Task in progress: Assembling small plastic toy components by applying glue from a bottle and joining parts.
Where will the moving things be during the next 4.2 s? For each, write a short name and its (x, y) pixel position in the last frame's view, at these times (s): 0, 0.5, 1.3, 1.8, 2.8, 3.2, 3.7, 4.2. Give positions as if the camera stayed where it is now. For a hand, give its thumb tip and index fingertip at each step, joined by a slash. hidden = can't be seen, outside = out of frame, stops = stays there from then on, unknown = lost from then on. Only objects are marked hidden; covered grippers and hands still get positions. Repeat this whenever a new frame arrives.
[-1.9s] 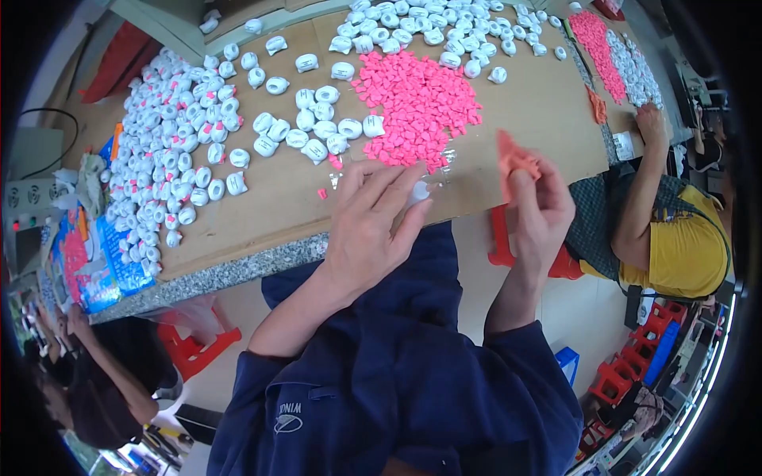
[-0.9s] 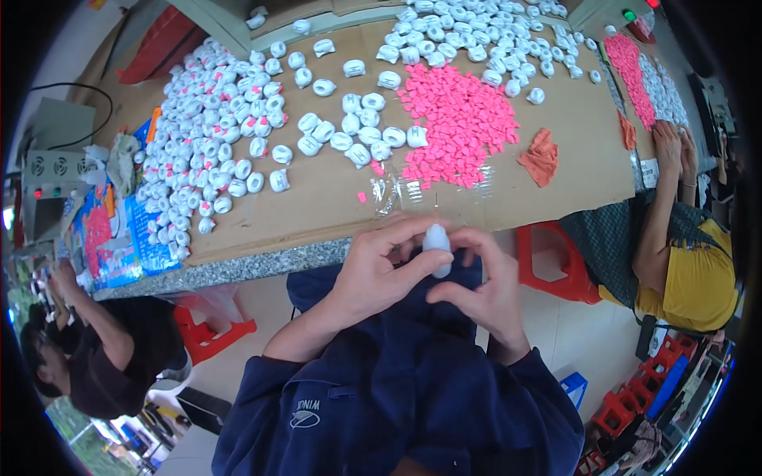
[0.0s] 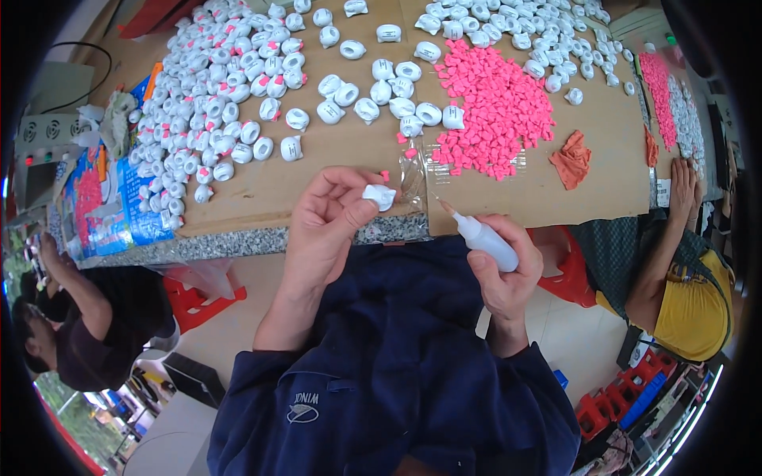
translucent glue bottle: (487, 243) (476, 258) (506, 242) (475, 202) stops
white plastic toy shell: (379, 198) (390, 207) (389, 206) (400, 220) (442, 245) (448, 255) (434, 256) hidden
left hand: (370, 206)/(363, 175) (383, 217)/(387, 185) (382, 218)/(388, 186) (393, 234)/(397, 201) (436, 262)/(438, 237) (443, 270)/(449, 248) (425, 266)/(432, 250) (402, 181)/(403, 146)
right hand: (463, 254)/(480, 213) (459, 267)/(469, 230) (479, 252)/(498, 217) (464, 219)/(490, 187) (458, 254)/(464, 239) (458, 260)/(466, 246) (446, 261)/(453, 251) (544, 208)/(558, 193)

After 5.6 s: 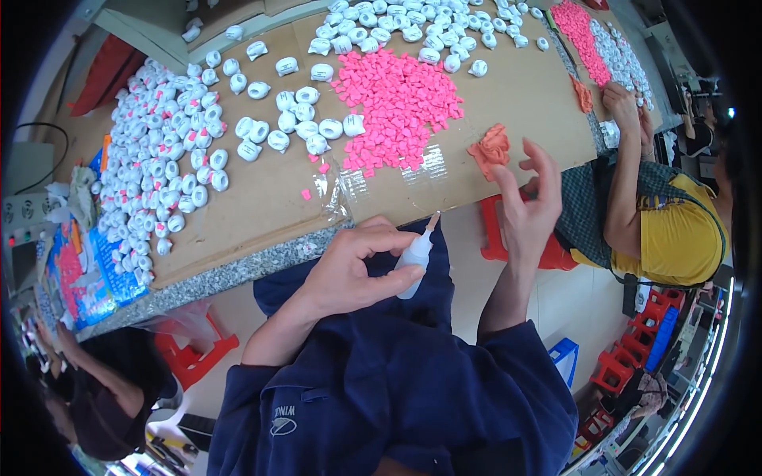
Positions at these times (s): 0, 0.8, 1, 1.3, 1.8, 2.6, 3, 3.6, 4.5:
translucent glue bottle: (413, 262) (415, 211) (422, 220) (428, 231) (422, 244) (418, 240) (432, 231) (394, 194) (391, 194)
white plastic toy shell: (249, 150) (247, 151) (253, 156) (317, 213) (321, 218) (323, 220) (323, 220) (336, 230) (360, 236)
left hand: (411, 274)/(423, 249) (254, 156)/(248, 140) (254, 165)/(250, 150) (315, 223)/(318, 196) (324, 231)/(321, 198) (326, 234)/(321, 202) (325, 236)/(322, 205) (337, 244)/(332, 215) (359, 253)/(354, 220)
right hand: (510, 163)/(525, 144) (410, 223)/(409, 192) (408, 235)/(413, 204) (409, 250)/(417, 215) (407, 260)/(411, 226) (403, 256)/(408, 226) (412, 251)/(417, 219) (389, 213)/(403, 176) (429, 219)/(427, 213)

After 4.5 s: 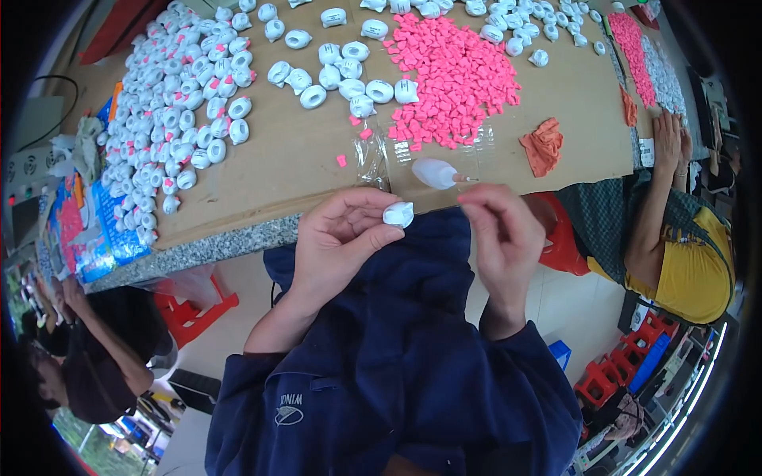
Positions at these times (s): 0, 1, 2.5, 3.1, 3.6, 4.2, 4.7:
translucent glue bottle: (435, 174) (435, 174) (461, 226) (461, 223) (468, 190) (430, 169) (430, 169)
white plastic toy shell: (398, 215) (406, 236) (284, 106) stops
white plastic toy shell: (362, 107) (362, 107) (356, 190) (358, 189) (351, 194) (375, 207) (394, 210)
small pink plastic piece: hidden (416, 238) (291, 114) stops
small pink plastic piece: hidden hidden hidden hidden hidden (472, 142) (453, 174)
left hand: (392, 232)/(391, 195) (404, 247)/(408, 225) (358, 208)/(353, 173) (358, 206)/(353, 174) (355, 213)/(348, 177) (371, 229)/(370, 192) (391, 228)/(387, 195)
right hand: (470, 206)/(470, 199) (422, 236)/(425, 225) (437, 241)/(450, 201) (440, 237)/(450, 202) (451, 201)/(468, 166) (486, 149)/(487, 141) (452, 212)/(451, 204)

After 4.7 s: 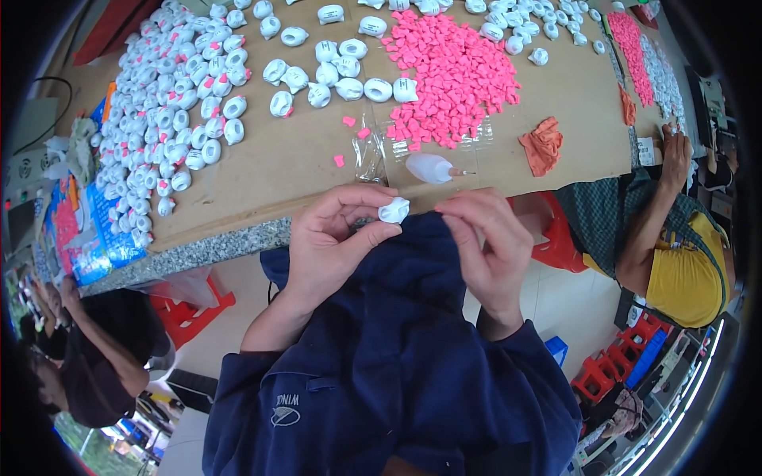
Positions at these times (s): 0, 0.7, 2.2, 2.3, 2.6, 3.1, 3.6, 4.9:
translucent glue bottle: (430, 169) (430, 169) (472, 208) (471, 211) (454, 230) (449, 226) (453, 223) (446, 173)
white plastic toy shell: (394, 211) (410, 227) (282, 104) stops
white plastic toy shell: (319, 95) (319, 95) (342, 165) (340, 170) (339, 182) (344, 183) (347, 183) (397, 213)
small pink plastic piece: (453, 174) (419, 229) (288, 110) stops
left hand: (390, 228)/(387, 195) (405, 244)/(409, 219) (348, 174)/(339, 145) (351, 181)/(339, 150) (356, 201)/(345, 163) (360, 203)/(347, 166) (361, 200)/(349, 167) (387, 228)/(394, 197)
right hand: (451, 213)/(451, 205) (427, 233)/(432, 217) (453, 218)/(484, 175) (452, 224)/(481, 181) (427, 247)/(445, 203) (426, 241)/(439, 203) (432, 240)/(443, 200) (457, 219)/(466, 203)

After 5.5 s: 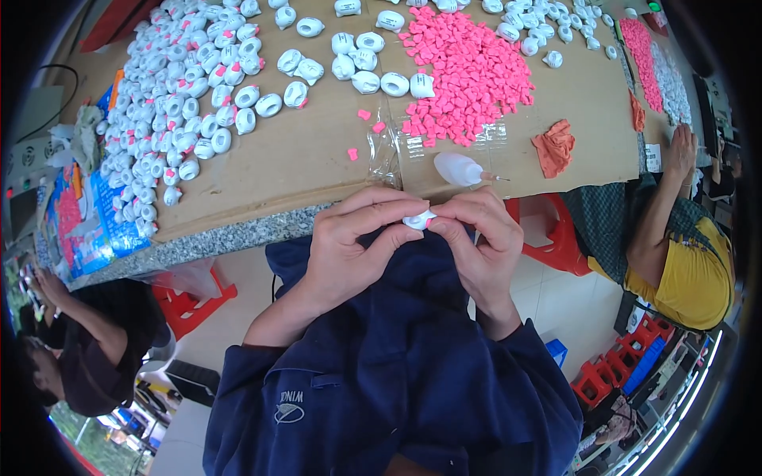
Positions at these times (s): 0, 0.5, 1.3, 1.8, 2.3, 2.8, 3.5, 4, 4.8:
translucent glue bottle: (458, 169) (458, 169) (479, 171) (470, 226) (450, 224) (474, 216) (448, 169) stops
white plastic toy shell: (417, 220) (409, 224) (310, 169) (249, 138) stops
white plastic toy shell: (308, 71) (308, 71) (332, 136) (349, 182) (360, 185) (361, 186) (380, 201) (398, 207) (412, 224)
small pink plastic piece: hidden hidden hidden hidden hidden hidden hidden (478, 200) (422, 226)
left hand: (413, 231)/(422, 207) (406, 232)/(414, 209) (315, 90)/(310, 61) (361, 200)/(352, 159) (364, 202)/(363, 167) (366, 205)/(365, 170) (382, 219)/(379, 180) (396, 222)/(401, 188) (407, 237)/(420, 211)
right hand: (435, 220)/(441, 210) (425, 221)/(431, 212) (460, 180)/(482, 154) (439, 239)/(465, 192) (427, 241)/(442, 197) (442, 236)/(459, 199) (488, 164)/(493, 147) (486, 205)/(488, 197) (433, 228)/(439, 215)

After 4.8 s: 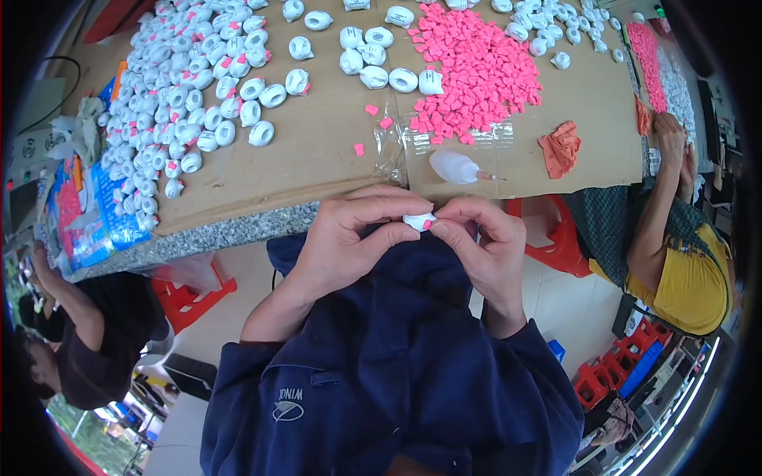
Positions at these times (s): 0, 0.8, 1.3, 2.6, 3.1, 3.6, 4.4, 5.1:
translucent glue bottle: (455, 167) (455, 167) (455, 167) (453, 222) (489, 193) (450, 167) stops
white plastic toy shell: (418, 221) (412, 224) (281, 117) stops
white plastic toy shell: (300, 49) (300, 49) (300, 49) (357, 172) (361, 178) (383, 195) (416, 213) (415, 225)
small pink plastic piece: hidden hidden hidden hidden hidden hidden (431, 211) (425, 227)
left hand: (412, 234)/(425, 208) (411, 231)/(420, 209) (311, 100)/(304, 78) (355, 188)/(356, 157) (359, 195)/(359, 164) (377, 211)/(377, 178) (413, 232)/(409, 206) (409, 235)/(414, 216)
right hand: (438, 226)/(444, 212) (427, 219)/(436, 212) (463, 206)/(497, 183) (431, 237)/(444, 199) (463, 206)/(483, 166) (479, 167)/(492, 149) (439, 221)/(445, 207) (427, 227)/(433, 215)

